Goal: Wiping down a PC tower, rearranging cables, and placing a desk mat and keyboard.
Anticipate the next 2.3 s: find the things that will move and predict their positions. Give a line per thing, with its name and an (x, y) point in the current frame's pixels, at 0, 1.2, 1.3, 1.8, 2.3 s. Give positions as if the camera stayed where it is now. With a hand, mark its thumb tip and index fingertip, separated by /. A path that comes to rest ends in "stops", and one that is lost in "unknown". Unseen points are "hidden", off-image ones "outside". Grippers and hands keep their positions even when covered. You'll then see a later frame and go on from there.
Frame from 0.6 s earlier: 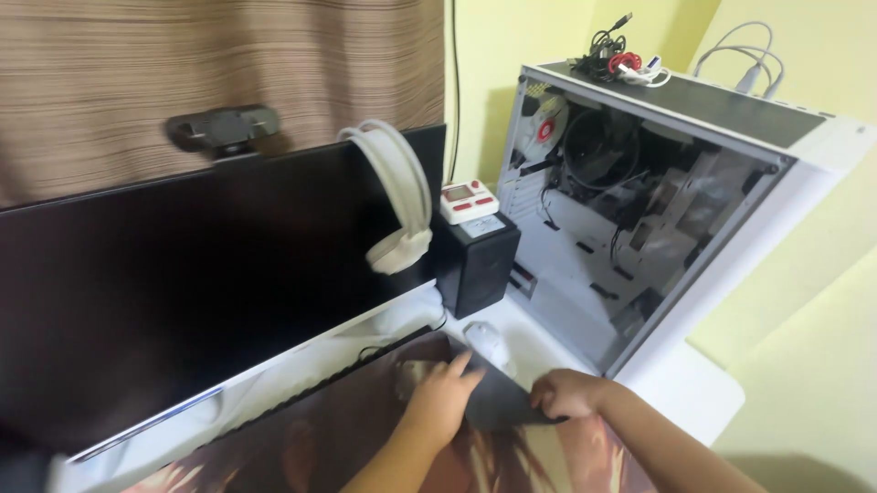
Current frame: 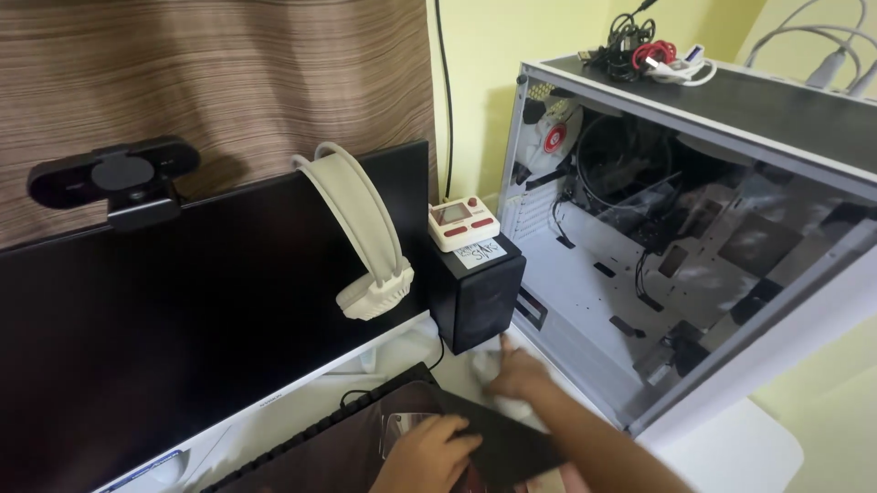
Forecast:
printed anime desk mat: (349, 463) outside outside outside outside
black keyboard: (322, 426) (322, 426) (322, 426) (332, 442) (318, 438)
white computer mouse: (488, 367) (448, 340) (448, 340) (448, 340) hidden
left hand: (465, 462)/(477, 444) outside outside outside outside
right hand: (485, 400)/(506, 332) (462, 360)/(473, 335) (457, 353)/(474, 333) (454, 369)/(492, 356) (479, 339)/(485, 340)

